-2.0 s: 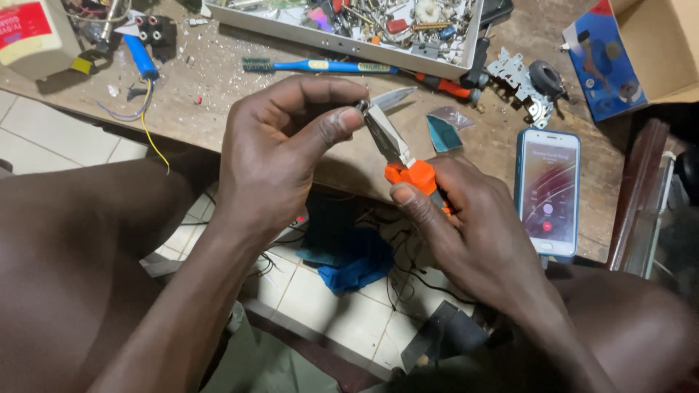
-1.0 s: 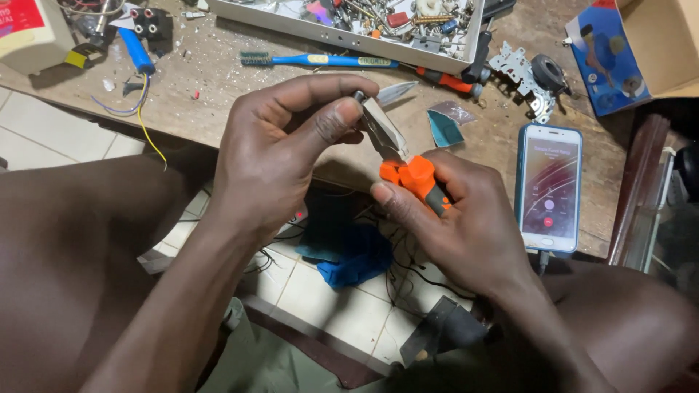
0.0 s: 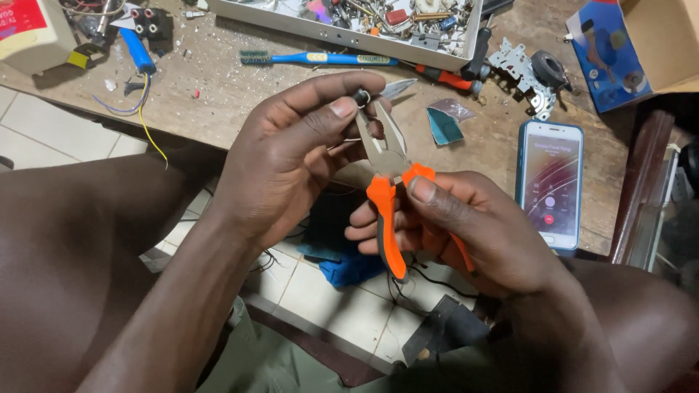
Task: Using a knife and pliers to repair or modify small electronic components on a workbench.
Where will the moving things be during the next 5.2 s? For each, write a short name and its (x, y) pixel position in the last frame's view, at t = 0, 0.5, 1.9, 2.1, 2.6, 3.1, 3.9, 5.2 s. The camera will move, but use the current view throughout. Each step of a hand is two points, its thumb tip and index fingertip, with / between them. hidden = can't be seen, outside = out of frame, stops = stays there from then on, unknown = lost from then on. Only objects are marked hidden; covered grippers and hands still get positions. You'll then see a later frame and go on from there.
small dark metal component: (362, 97) (364, 108) (349, 94) (354, 97) (355, 97) (361, 101) (359, 101) (361, 122)
left hand: (351, 109)/(381, 88) (355, 110)/(380, 96) (339, 99)/(347, 79) (344, 102)/(355, 84) (348, 103)/(359, 87) (358, 109)/(352, 106) (353, 109)/(359, 91) (364, 130)/(366, 111)
right hand: (412, 187)/(361, 205) (400, 195)/(361, 205) (395, 191)/(361, 196) (395, 192)/(358, 200) (395, 189)/(366, 192) (395, 186)/(371, 195) (398, 183)/(373, 198) (402, 188)/(372, 217)

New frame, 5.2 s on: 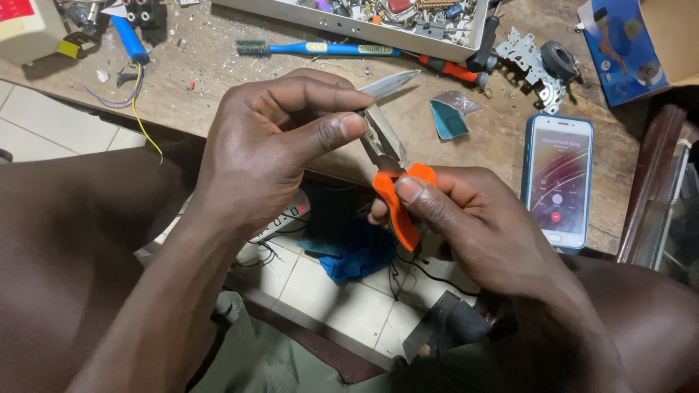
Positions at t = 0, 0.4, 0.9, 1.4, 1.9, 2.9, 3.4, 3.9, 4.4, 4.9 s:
orange-handled pliers: (401, 178) (401, 185) (400, 187) (402, 185) (405, 176) (396, 184) (397, 186) (401, 173) (406, 167) (417, 163)
small dark metal component: (362, 114) hidden hidden hidden (366, 113) hidden hidden (346, 84) (349, 91) (360, 101)
left hand: (364, 122)/(367, 103) (368, 133)/(368, 113) (368, 137)/(368, 114) (368, 134)/(370, 110) (366, 121)/(375, 96) (362, 125)/(367, 114) (365, 128)/(367, 113) (341, 99)/(345, 71) (357, 110)/(341, 81) (360, 116)/(353, 86)
right hand: (403, 183)/(373, 214) (401, 190)/(375, 222) (399, 191)/(373, 229) (404, 193)/(375, 221) (410, 184)/(368, 198) (394, 193)/(367, 223) (398, 194)/(368, 221) (410, 181)/(368, 187) (414, 174)/(373, 179) (405, 175)/(393, 178)

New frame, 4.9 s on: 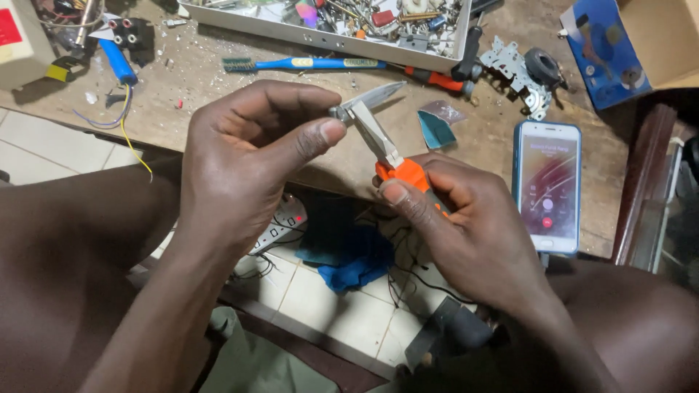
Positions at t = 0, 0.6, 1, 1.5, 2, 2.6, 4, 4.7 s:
orange-handled pliers: (400, 171) (396, 171) (397, 172) (393, 177) (389, 182) (357, 203) (362, 188) (388, 178)
small dark metal component: (339, 112) (334, 106) (333, 106) (335, 109) (330, 112) (334, 108) hidden (319, 100)
left hand: (339, 127)/(331, 99) (336, 119)/(336, 93) (334, 119)/(335, 95) (336, 118)/(342, 95) (334, 120)/(339, 99) (308, 137)/(413, 184) (326, 107)/(344, 79) (306, 96)/(313, 100)
right hand: (387, 184)/(377, 187) (383, 186)/(375, 194) (384, 188)/(374, 196) (383, 193)/(375, 208) (376, 202)/(382, 172) (309, 245)/(343, 258) (346, 229)/(311, 205) (371, 211)/(347, 176)

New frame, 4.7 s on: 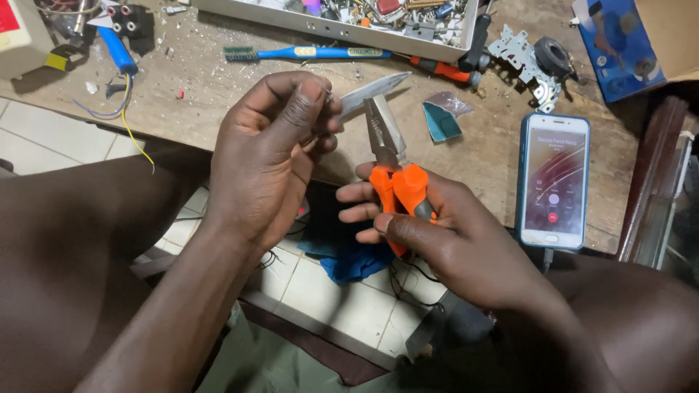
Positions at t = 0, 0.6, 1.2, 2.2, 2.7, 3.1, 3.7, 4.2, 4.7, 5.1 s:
orange-handled pliers: (396, 177) (390, 178) (389, 179) (387, 187) (384, 182) (386, 181) (383, 185) stops
small dark metal component: (328, 96) (340, 92) (368, 119) (360, 115) (356, 113) (358, 114) hidden hidden hidden (358, 117)
left hand: (315, 93)/(322, 96) (335, 103)/(334, 87) (362, 120)/(362, 114) (356, 127)/(362, 124) (349, 114)/(343, 103) (351, 116)/(345, 100) (359, 118)/(358, 106) (355, 123)/(353, 133) (354, 121)/(351, 132) (351, 115)/(334, 96)
right hand: (379, 210)/(354, 174) (386, 217)/(367, 211) (381, 222)/(361, 208) (385, 230)/(359, 225) (385, 226)/(358, 220) (390, 229)/(349, 209) (378, 229)/(349, 225) (386, 236)/(354, 228) (390, 236)/(351, 229) (378, 232)/(344, 212)

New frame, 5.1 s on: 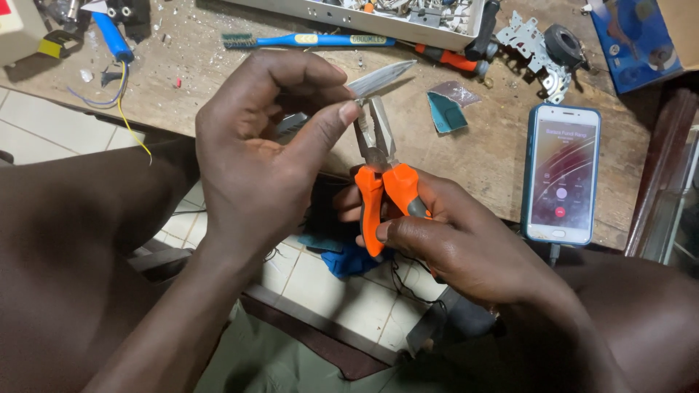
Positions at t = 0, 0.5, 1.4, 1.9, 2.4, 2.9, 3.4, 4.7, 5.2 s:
orange-handled pliers: (384, 177) (387, 175) (386, 182) (387, 181) (386, 178) (383, 178) (382, 180) (385, 181) (421, 155)
small dark metal component: (359, 103) (363, 109) hidden hidden hidden hidden hidden hidden (344, 94)
left hand: (352, 101)/(334, 80) (357, 109)/(353, 87) (359, 112)/(356, 110) (359, 115)/(356, 111) (356, 111)/(354, 99) (353, 106)/(352, 110) (348, 110)/(345, 120) (342, 117)/(348, 118) (339, 97)/(320, 72)
right hand: (380, 224)/(344, 204) (382, 219)/(349, 207) (390, 231)/(354, 224) (389, 229)/(358, 226) (385, 223)/(352, 221) (381, 222)/(351, 219) (384, 227)/(354, 222) (388, 222)/(354, 221) (403, 184)/(387, 166)

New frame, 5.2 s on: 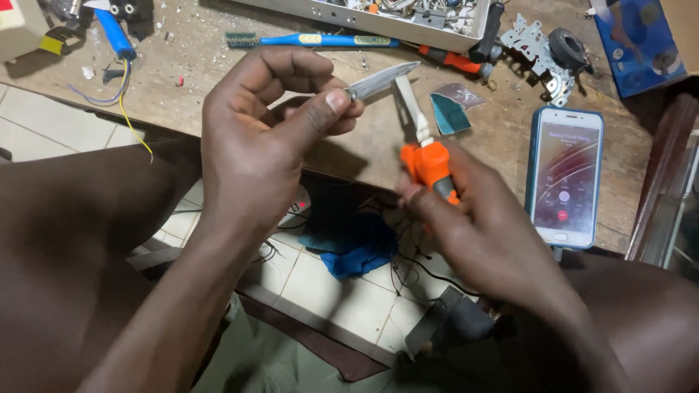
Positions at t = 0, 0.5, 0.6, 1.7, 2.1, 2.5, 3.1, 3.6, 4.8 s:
orange-handled pliers: (427, 156) (445, 138) (445, 140) (436, 130) stops
small dark metal component: (352, 94) (361, 105) (364, 108) (399, 139) hidden hidden hidden hidden hidden
knife with ornate metal handle: (382, 79) (382, 79) (382, 79) (382, 79) (382, 79) (374, 84) (355, 63) (373, 95) (333, 87)
small pinkish plastic bag: (460, 95) (460, 95) (460, 95) (460, 95) (460, 95) (460, 95) (500, 62) (438, 113) (404, 170)
left hand: (346, 97)/(328, 72) (359, 107)/(345, 87) (356, 104)/(347, 88) (387, 136)/(389, 136) (337, 106)/(330, 86) (304, 125)/(316, 88) (353, 134)/(349, 94) (369, 119)/(386, 133) (349, 109)/(364, 125)
right hand: (408, 185)/(392, 167) (435, 164)/(461, 105) (433, 162)/(463, 109) (396, 156)/(405, 128) (461, 132)/(465, 123) (506, 103)/(514, 100) (514, 66)/(511, 48) (452, 118)/(435, 88) (407, 147)/(404, 130)

